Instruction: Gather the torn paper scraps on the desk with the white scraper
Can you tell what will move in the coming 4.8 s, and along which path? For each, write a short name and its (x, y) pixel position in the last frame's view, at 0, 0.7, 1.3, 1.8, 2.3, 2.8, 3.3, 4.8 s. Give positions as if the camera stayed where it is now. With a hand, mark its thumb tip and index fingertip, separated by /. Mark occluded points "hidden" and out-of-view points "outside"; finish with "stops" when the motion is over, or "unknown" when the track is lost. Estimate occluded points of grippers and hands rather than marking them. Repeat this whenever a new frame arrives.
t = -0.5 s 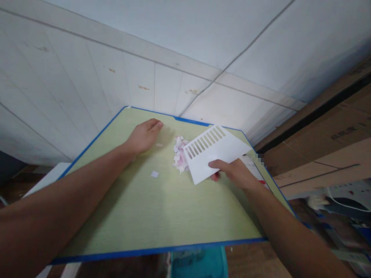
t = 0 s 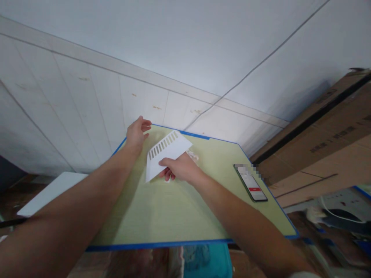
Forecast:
white slotted plastic scraper: (165, 154) (196, 148) (195, 156) (197, 161) (193, 164) (205, 165) (214, 176) (246, 202)
square torn paper scrap: (168, 179) (168, 179) (175, 183) (181, 192) (187, 198) (188, 198) (192, 206) (211, 229)
left hand: (145, 114)/(151, 122) (156, 121)/(157, 129) (162, 126)/(162, 132) (162, 128)/(162, 134) (162, 128)/(162, 133) (166, 133)/(164, 138) (159, 137)/(156, 139) (157, 138)/(154, 138)
right hand: (158, 165)/(159, 165) (187, 157)/(190, 165) (183, 169)/(189, 179) (190, 175)/(195, 182) (193, 182)/(195, 182) (199, 179)/(201, 188) (208, 189)/(209, 197) (232, 212)/(238, 228)

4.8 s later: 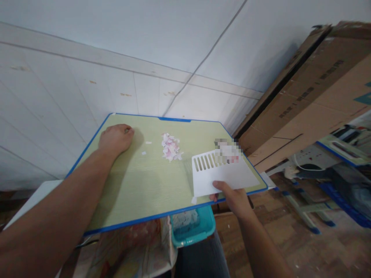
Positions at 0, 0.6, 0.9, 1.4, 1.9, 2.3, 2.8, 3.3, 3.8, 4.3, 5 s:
white slotted plastic scraper: (221, 172) (218, 175) (218, 174) (169, 135) (163, 134) (172, 134) (170, 139) (177, 141) (189, 145) (186, 146) (203, 158)
small torn paper scrap: (144, 154) (144, 154) (144, 154) (144, 154) (148, 160) (150, 162) (151, 164) (155, 166) (164, 170) (165, 171) (176, 181)
left hand: (132, 130)/(130, 131) (132, 130)/(130, 131) (132, 130)/(131, 131) (128, 132)/(132, 133) (128, 132)/(132, 134) (128, 132)/(132, 134) (128, 132)/(132, 133) (128, 132)/(132, 133) (127, 131)/(129, 131) (129, 135)/(131, 133) (129, 141)/(129, 136)
right hand: (209, 183)/(215, 195) (209, 186)/(214, 198) (209, 184)/(215, 196) (160, 145)/(162, 149) (158, 147)/(158, 147) (164, 146)/(168, 151) (162, 151)/(164, 155) (167, 153)/(170, 156) (182, 156)/(183, 161) (177, 157)/(179, 161) (194, 169)/(195, 177)

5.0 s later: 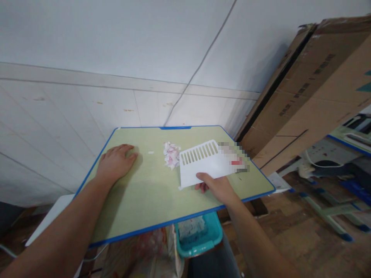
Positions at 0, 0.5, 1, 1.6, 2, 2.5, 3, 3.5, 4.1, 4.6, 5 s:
white slotted plastic scraper: (205, 164) (205, 167) (205, 169) (202, 171) (201, 176) (205, 157) (174, 143) (168, 138) (167, 140) (167, 142) (171, 146)
small torn paper scrap: (180, 188) (184, 194) (189, 200) (194, 209) (199, 219) hidden hidden hidden hidden hidden hidden
oblong torn paper scrap: (151, 152) (151, 152) (151, 152) (151, 152) (151, 152) (151, 152) (151, 152) (151, 155) (153, 159) (155, 163) (159, 171)
right hand: (196, 175)/(198, 183) (198, 179)/(200, 187) (202, 181)/(204, 186) (202, 184)/(204, 187) (203, 184)/(202, 182) (194, 167)/(198, 173) (166, 152)/(166, 153) (160, 149)/(159, 149) unknown

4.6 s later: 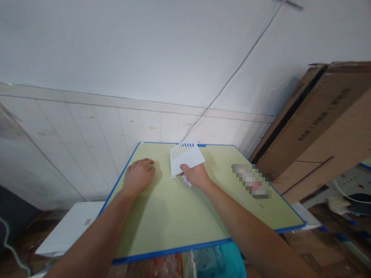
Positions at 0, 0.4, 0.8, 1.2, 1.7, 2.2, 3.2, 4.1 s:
white slotted plastic scraper: (186, 158) (191, 162) (195, 167) (201, 169) (207, 172) (215, 178) (229, 191) (233, 198)
oblong torn paper scrap: (173, 178) (177, 185) (180, 189) (182, 191) (187, 196) (194, 205) (203, 221) (209, 229)
right hand: (181, 167)/(179, 164) (185, 173)/(184, 171) (189, 178)/(188, 178) (194, 179)/(194, 184) (200, 182)/(200, 187) (208, 188)/(209, 197) (222, 201)/(223, 213) (225, 210)/(227, 217)

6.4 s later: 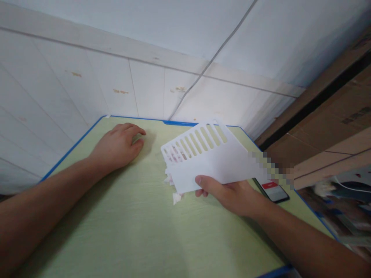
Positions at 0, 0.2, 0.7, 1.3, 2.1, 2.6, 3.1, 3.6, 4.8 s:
white slotted plastic scraper: (206, 158) (206, 158) (217, 151) (214, 152) (214, 151) (215, 153) (208, 163) (233, 179) (259, 202)
small clump of paper scraps: (176, 198) (176, 198) (188, 190) (181, 195) (188, 193) (188, 206) (190, 220) (190, 218) (218, 255)
right hand: (195, 179)/(202, 195) (196, 180)/(203, 195) (203, 172)/(210, 183) (203, 174)/(210, 184) (202, 174)/(207, 185) (200, 179)/(209, 188) (198, 187)/(207, 195) (212, 197)/(219, 215) (244, 219)/(247, 224)

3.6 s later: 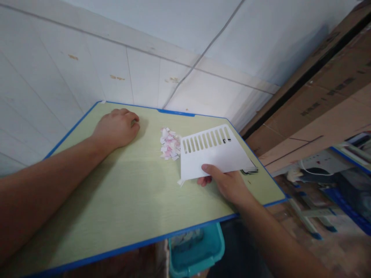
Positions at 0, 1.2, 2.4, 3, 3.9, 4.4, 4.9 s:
white slotted plastic scraper: (213, 153) (232, 169) (224, 176) (230, 170) (227, 173) (224, 178) (227, 157)
small clump of paper scraps: (180, 183) (200, 207) hidden (204, 209) (203, 217) (207, 228) hidden
right hand: (198, 166)/(202, 180) (220, 182)/(222, 186) (220, 192)/(223, 197) (223, 182)/(225, 185) (220, 186)/(222, 189) (221, 194)/(223, 197) (216, 165)/(218, 174)

